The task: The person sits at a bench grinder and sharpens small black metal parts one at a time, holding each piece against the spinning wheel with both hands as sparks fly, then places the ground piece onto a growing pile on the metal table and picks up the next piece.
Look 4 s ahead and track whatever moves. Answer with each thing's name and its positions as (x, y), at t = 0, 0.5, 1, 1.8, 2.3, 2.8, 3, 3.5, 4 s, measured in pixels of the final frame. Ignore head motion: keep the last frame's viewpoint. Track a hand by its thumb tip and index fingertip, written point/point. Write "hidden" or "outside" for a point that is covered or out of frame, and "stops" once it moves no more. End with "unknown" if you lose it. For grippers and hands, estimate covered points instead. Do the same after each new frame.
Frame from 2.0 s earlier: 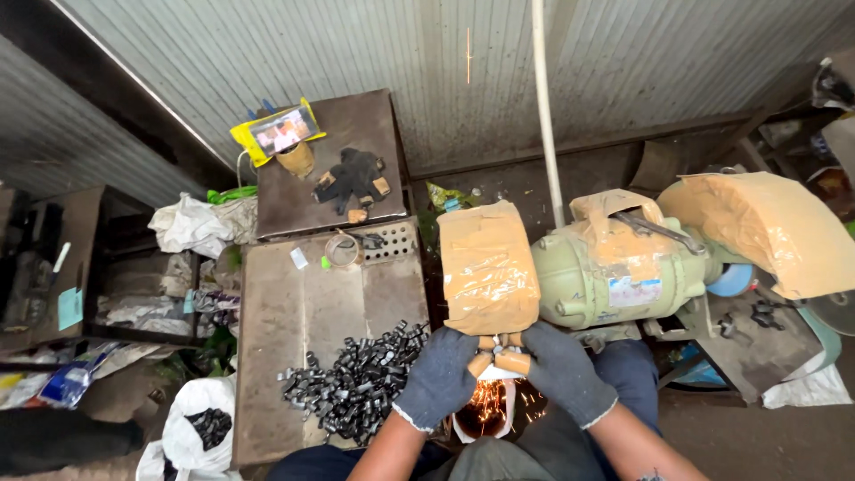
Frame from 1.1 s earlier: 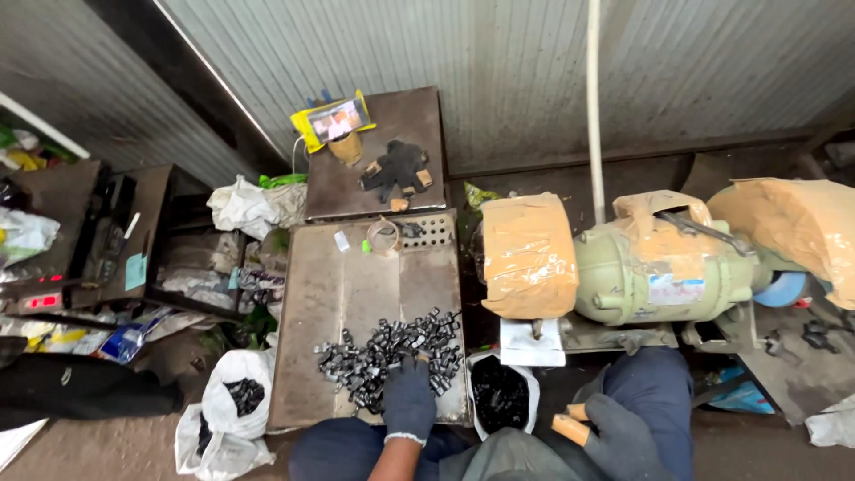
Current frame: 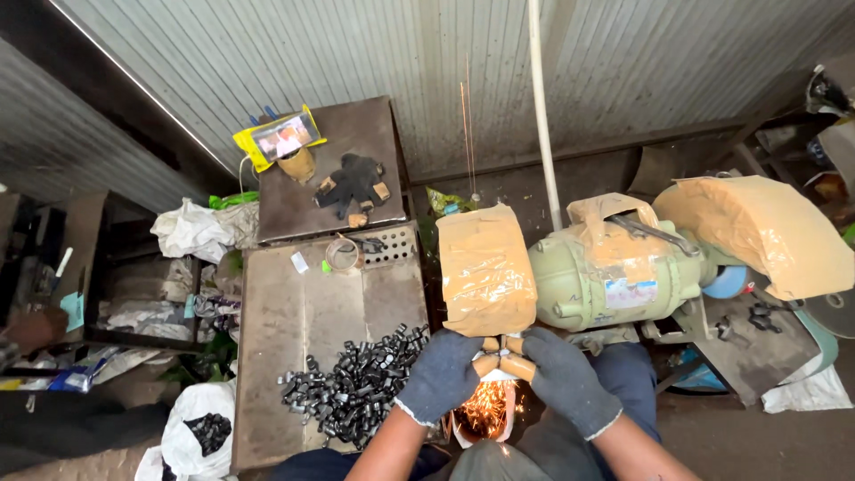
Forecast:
small black metal part: hidden hidden hidden (487, 417) (507, 356) (509, 368) (508, 353) (500, 352) (483, 360)
left hand: (491, 362)/(488, 348) (481, 368)/(474, 354) (433, 424)/(422, 408) (470, 400)/(471, 366) (490, 366)/(478, 343) (497, 378)/(482, 348) (496, 361)/(486, 333) (484, 362)/(484, 340) (478, 382)/(468, 367)
right hand: (507, 365)/(500, 341) (500, 361)/(508, 339) (535, 426)/(545, 408) (496, 435)/(490, 409) (512, 373)/(521, 346) (521, 382)/(525, 355) (515, 364)/(521, 347) (504, 363)/(502, 342) (502, 366)/(513, 348)

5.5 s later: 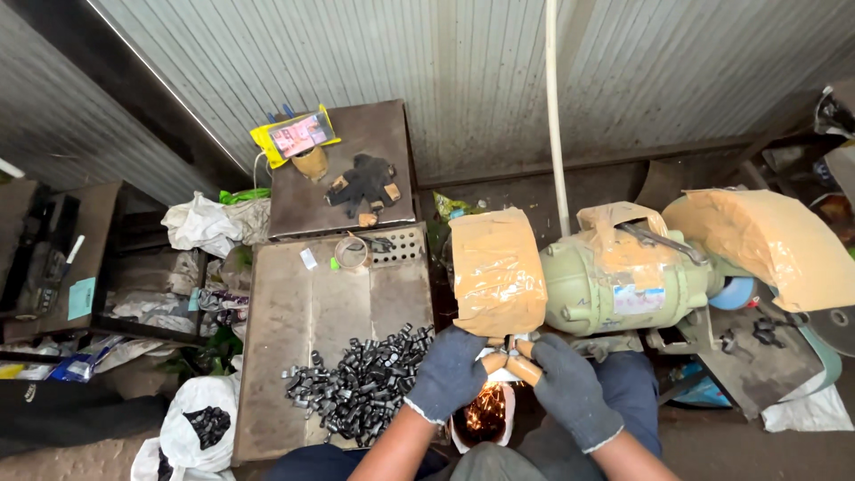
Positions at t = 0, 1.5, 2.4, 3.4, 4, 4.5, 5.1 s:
small black metal part: hidden (385, 390) (511, 353) hidden hidden hidden hidden
small black metal part: hidden hidden hidden hidden (530, 399) (511, 351) (499, 353)
left hand: (501, 360)/(500, 336) (391, 398)/(373, 371) (499, 363)/(496, 345) (384, 381)/(390, 357) (510, 432)/(528, 412) (500, 357)/(497, 341) (472, 369)/(481, 350)
right hand: (515, 366)/(515, 344) (514, 427)/(518, 404) (513, 365)/(514, 343) (545, 436)/(556, 418) (514, 403)/(504, 379) (516, 359)/(519, 339) (506, 362)/(514, 342)

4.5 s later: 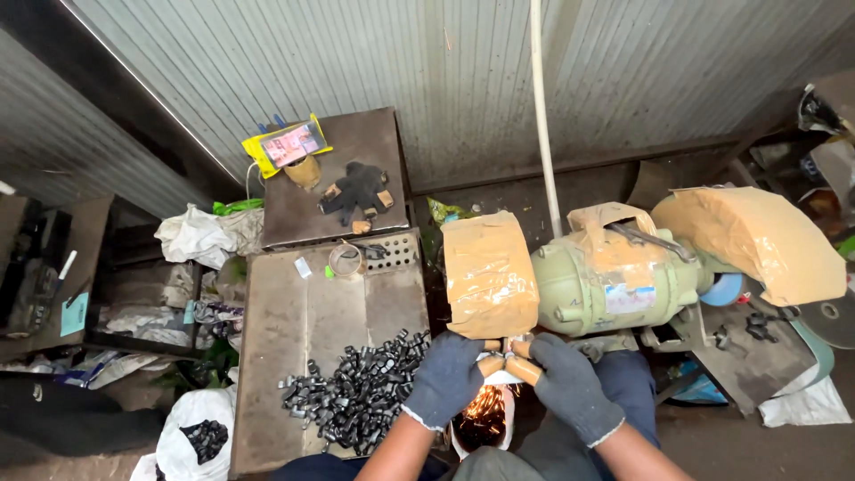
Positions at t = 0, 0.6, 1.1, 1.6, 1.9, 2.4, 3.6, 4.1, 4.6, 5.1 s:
small black metal part: hidden hidden hidden (400, 389) (503, 380) (504, 354) hidden hidden hidden hidden
left hand: (497, 361)/(493, 344) (469, 373)/(477, 354) (455, 416)/(456, 401) (403, 400)/(390, 377) (475, 398)/(463, 374) (492, 365)/(490, 349) (391, 402)/(396, 386) (490, 369)/(476, 343) (482, 367)/(486, 350) (480, 391)/(469, 374)
right hand: (513, 363)/(515, 343) (503, 365)/(510, 346) (532, 427)/(546, 412) (503, 422)/(507, 396) (508, 394)/(506, 372) (507, 367)/(507, 346) (522, 430)/(530, 412) (528, 381)/(520, 353) (507, 369)/(506, 345) (507, 375)/(520, 358)

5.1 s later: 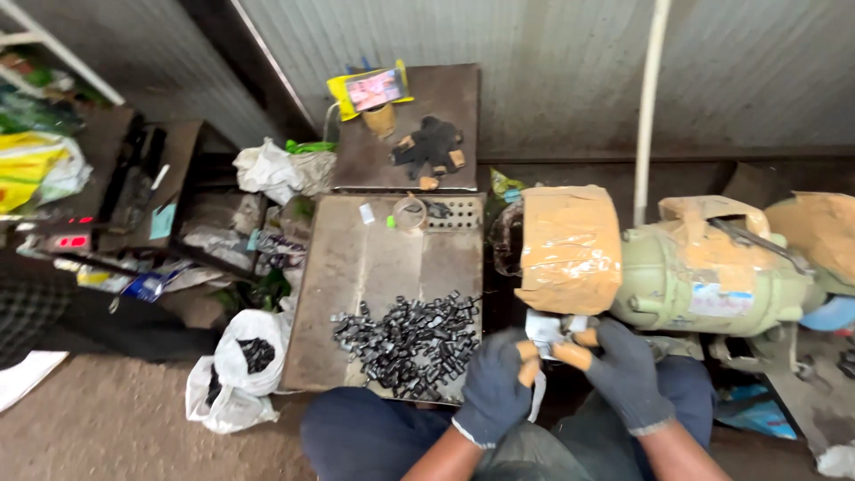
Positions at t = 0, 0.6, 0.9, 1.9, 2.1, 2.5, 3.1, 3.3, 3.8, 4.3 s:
small black metal part: hidden hidden (553, 375) (560, 337) (552, 335) (549, 382) hidden hidden hidden hidden
small black metal part: hidden hidden hidden hidden hidden hidden (440, 350) (545, 375) (563, 334) (539, 333)
left hand: (533, 365)/(526, 346) (423, 380)/(425, 367) (532, 398)/(530, 376) (543, 344)/(547, 326) (537, 341)/(532, 323) (528, 392)/(525, 373) (442, 356)/(438, 336) (529, 377)/(528, 352) (550, 343)/(552, 329) (533, 343)/(522, 325)
right hand: (561, 357)/(578, 343) (572, 417)/(585, 407) (556, 378)/(529, 370) (565, 348)/(562, 323) (556, 348)/(566, 331) (571, 388)/(583, 373) (557, 398)/(568, 375) (555, 394)/(553, 367) (564, 347)/(567, 324) (553, 342)/(567, 328)

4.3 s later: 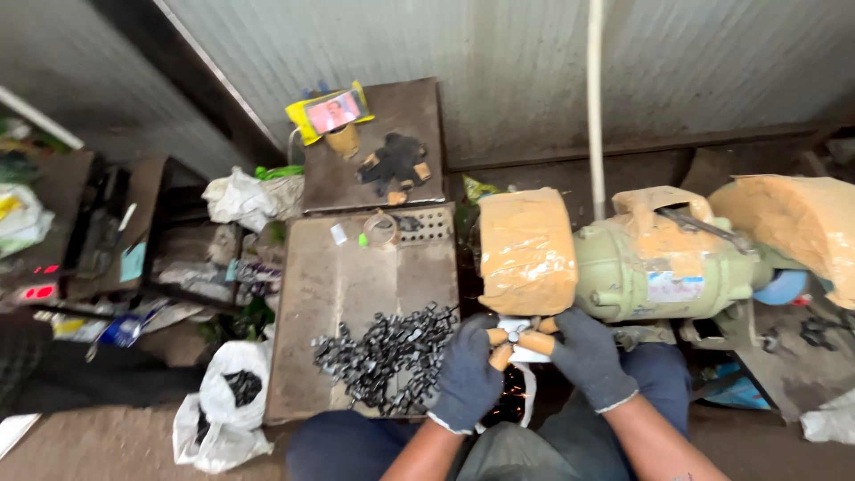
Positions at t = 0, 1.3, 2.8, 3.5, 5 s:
left hand: (507, 348)/(495, 331) (522, 351)/(507, 322) (405, 397)/(404, 386) (523, 345)/(510, 323) (418, 394)/(396, 374)
right hand: (528, 344)/(542, 328) (550, 358)/(552, 341) (562, 420)/(575, 409) (546, 355)/(559, 339) (550, 417)/(561, 401)

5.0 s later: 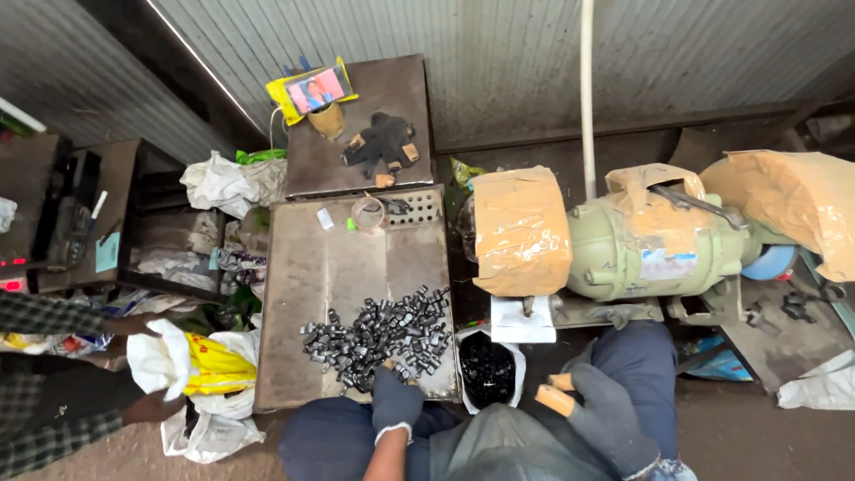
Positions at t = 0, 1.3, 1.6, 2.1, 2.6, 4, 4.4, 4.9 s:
small black metal part: hidden (520, 318) (511, 338) hidden hidden hidden hidden hidden
small black metal part: hidden hidden hidden hidden hidden hidden (383, 368) (524, 324)
left hand: (410, 379)/(388, 359) (503, 327)/(497, 314) (504, 357)/(497, 337) (407, 372)/(399, 349) (514, 341)/(500, 313) (405, 371)/(387, 361) (391, 369)/(376, 352) (515, 332)/(500, 304)
right hand: (544, 397)/(554, 382) (524, 327)/(532, 307) (525, 341)/(537, 321) (550, 399)/(561, 387) (541, 336)/(544, 316) (568, 387)/(578, 371) (535, 380)/(544, 360) (537, 336)/(539, 314)

